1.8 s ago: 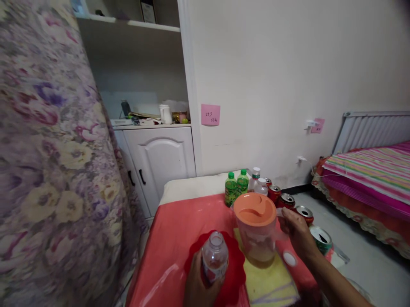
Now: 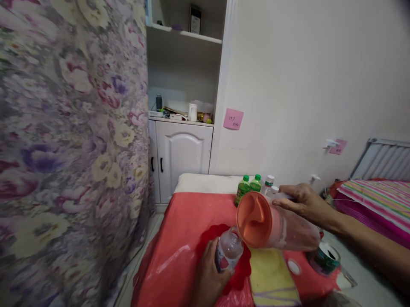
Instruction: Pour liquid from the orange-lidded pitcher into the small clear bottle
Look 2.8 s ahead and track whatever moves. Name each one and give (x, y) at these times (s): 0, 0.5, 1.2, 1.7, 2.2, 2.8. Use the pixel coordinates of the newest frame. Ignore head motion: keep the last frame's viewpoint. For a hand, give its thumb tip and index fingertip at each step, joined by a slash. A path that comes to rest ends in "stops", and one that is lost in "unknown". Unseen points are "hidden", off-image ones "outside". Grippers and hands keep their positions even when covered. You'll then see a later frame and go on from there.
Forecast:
orange-lidded clear pitcher: (277, 226) (276, 225) (277, 223) (280, 222) stops
right hand: (273, 201)/(284, 209) (268, 201)/(282, 206) (268, 199)/(283, 204) (270, 198)/(284, 202) stops

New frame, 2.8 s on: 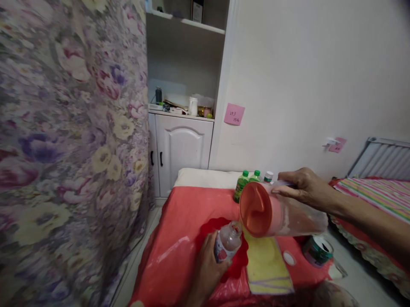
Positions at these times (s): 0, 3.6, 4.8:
right hand: (272, 189)/(284, 194) (264, 195)/(278, 196) (298, 203)/(301, 216)

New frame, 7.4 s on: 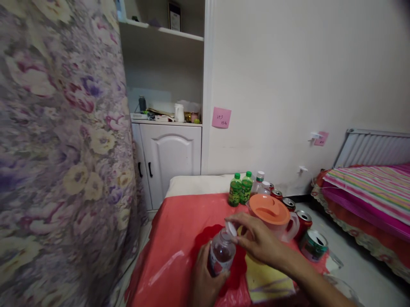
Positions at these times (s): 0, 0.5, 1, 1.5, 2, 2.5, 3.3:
right hand: (233, 239)/(226, 222) (233, 236)/(219, 239) (231, 246)/(224, 228) (231, 243)/(226, 233) (229, 243)/(224, 233) (229, 244)/(223, 233) (228, 246)/(221, 235)

